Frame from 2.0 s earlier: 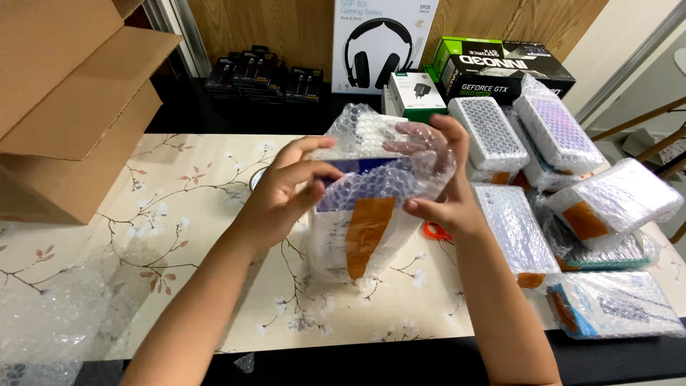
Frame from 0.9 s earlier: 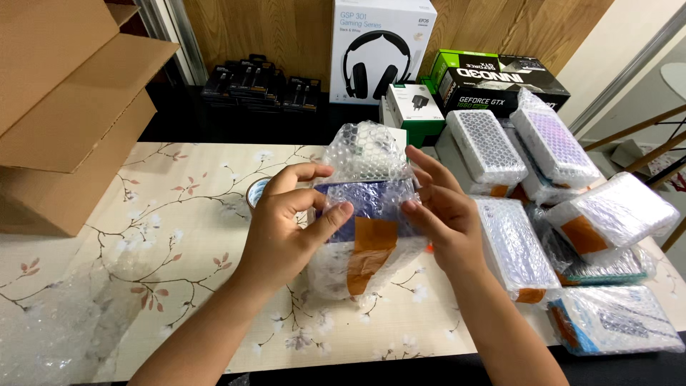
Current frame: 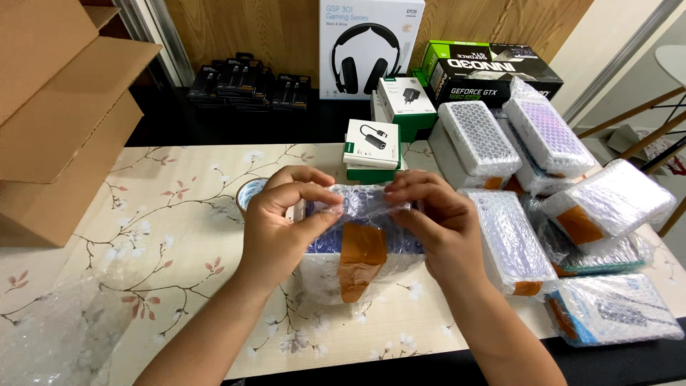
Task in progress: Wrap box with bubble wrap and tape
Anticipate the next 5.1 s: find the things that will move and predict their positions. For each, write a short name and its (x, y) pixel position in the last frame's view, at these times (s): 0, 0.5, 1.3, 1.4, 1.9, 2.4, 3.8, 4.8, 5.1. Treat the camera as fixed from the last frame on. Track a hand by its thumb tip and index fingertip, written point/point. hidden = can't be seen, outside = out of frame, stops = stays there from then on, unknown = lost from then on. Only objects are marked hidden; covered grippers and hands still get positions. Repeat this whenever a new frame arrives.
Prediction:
blue and white box in bubble wrap: (360, 241) (361, 238) (353, 234) (352, 233) (358, 239) (368, 247) (370, 249) (371, 227) (371, 227)
roll of brown packing tape: (251, 197) (251, 197) (251, 197) (251, 197) (251, 197) (251, 197) (323, 208) (305, 203) (309, 229)
left hand: (345, 212)/(339, 200) (345, 241)/(339, 219) (325, 202)/(343, 182) (339, 214)/(349, 182) (354, 217)/(352, 179) (367, 215)/(352, 171) (314, 222)/(321, 226) (274, 204)/(271, 199) (295, 218)/(288, 214)
right hand: (388, 212)/(388, 195) (398, 218)/(389, 207) (353, 262)/(363, 226) (345, 262)/(360, 226) (358, 264)/(370, 244) (371, 261)/(363, 195) (384, 233)/(384, 166) (415, 201)/(409, 142) (424, 220)/(425, 171)

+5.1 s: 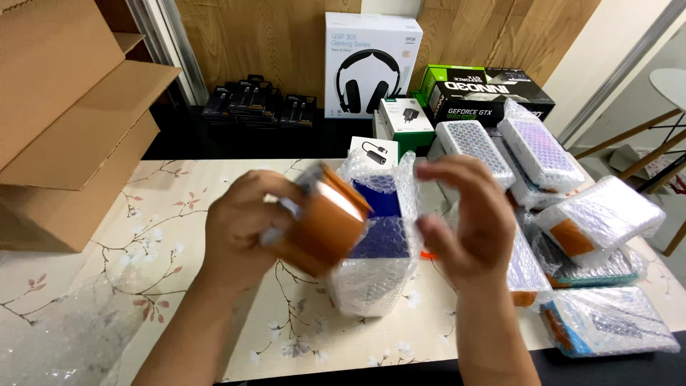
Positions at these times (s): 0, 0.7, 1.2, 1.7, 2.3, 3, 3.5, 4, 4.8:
roll of brown packing tape: (318, 221) (331, 270) (327, 304) (318, 335) (332, 354) (319, 355) (303, 345) (246, 277) (268, 228)
left hand: (304, 217)/(299, 212) outside/(310, 319) (327, 376)/(276, 359) outside/(293, 383) (320, 378)/(302, 381) (316, 363)/(322, 289) (313, 297)/(327, 277) (266, 214)/(267, 209) (278, 170)/(274, 161)
right hand: (418, 215)/(420, 175) (375, 264)/(373, 266) (421, 262)/(425, 257) (395, 279)/(387, 273) (404, 261)/(396, 259) (338, 310)/(336, 311) (327, 290)/(323, 264) (476, 218)/(470, 192) (461, 236)/(463, 235)

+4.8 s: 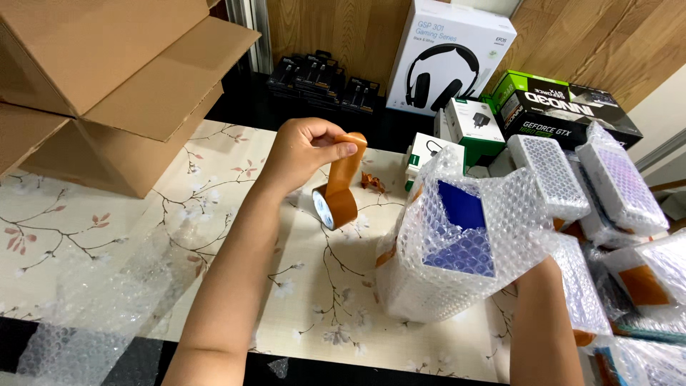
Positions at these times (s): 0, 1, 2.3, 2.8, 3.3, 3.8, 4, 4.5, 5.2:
roll of brown packing tape: (334, 206) (339, 200) (344, 196) (345, 196) (349, 209) (349, 209) (349, 209) (349, 209) hidden
red-handled scissors: hidden (501, 185) (408, 169) (409, 182) (441, 214) (515, 285) (512, 286) (553, 278) (553, 278)
cut strip of brown tape: hidden hidden hidden hidden (351, 116) (329, 258) (340, 259) (396, 233) (399, 249)
left hand: (356, 150)/(353, 140) (367, 138)/(365, 132) (374, 134)/(372, 124) (373, 135)/(370, 125) (357, 117)/(354, 106) (305, 276)/(367, 243) (331, 276)/(377, 228) (396, 269)/(434, 212) (404, 286)/(449, 215)
right hand: (505, 252)/(506, 251) (513, 200)/(512, 198) (418, 174)/(405, 167) (444, 174)/(437, 157) (442, 177)/(444, 185) (485, 220)/(474, 219) (466, 224)/(459, 225) (525, 252)/(511, 227) (495, 291)/(458, 226)

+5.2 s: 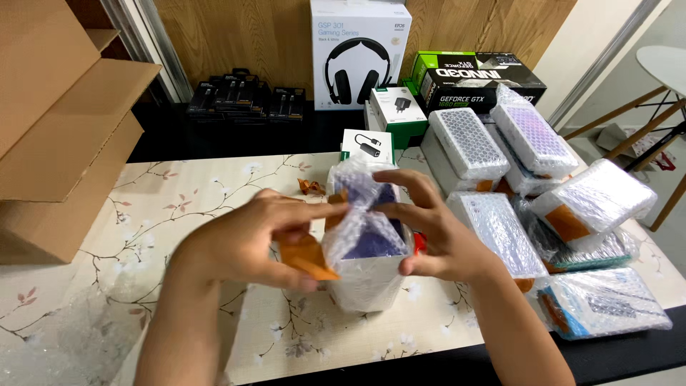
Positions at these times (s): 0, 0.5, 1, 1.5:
blue and white box in bubble wrap: (364, 241) (345, 206) (344, 208) (341, 204)
cut strip of brown tape: (308, 253) (312, 201) (305, 209) (301, 212)
left hand: (317, 288)/(352, 208) (325, 236)/(336, 175) (311, 241)/(332, 179) (311, 245)/(325, 193)
right hand: (398, 270)/(366, 216) (334, 224)/(346, 176) (341, 230)/(354, 187) (330, 221)/(343, 160)

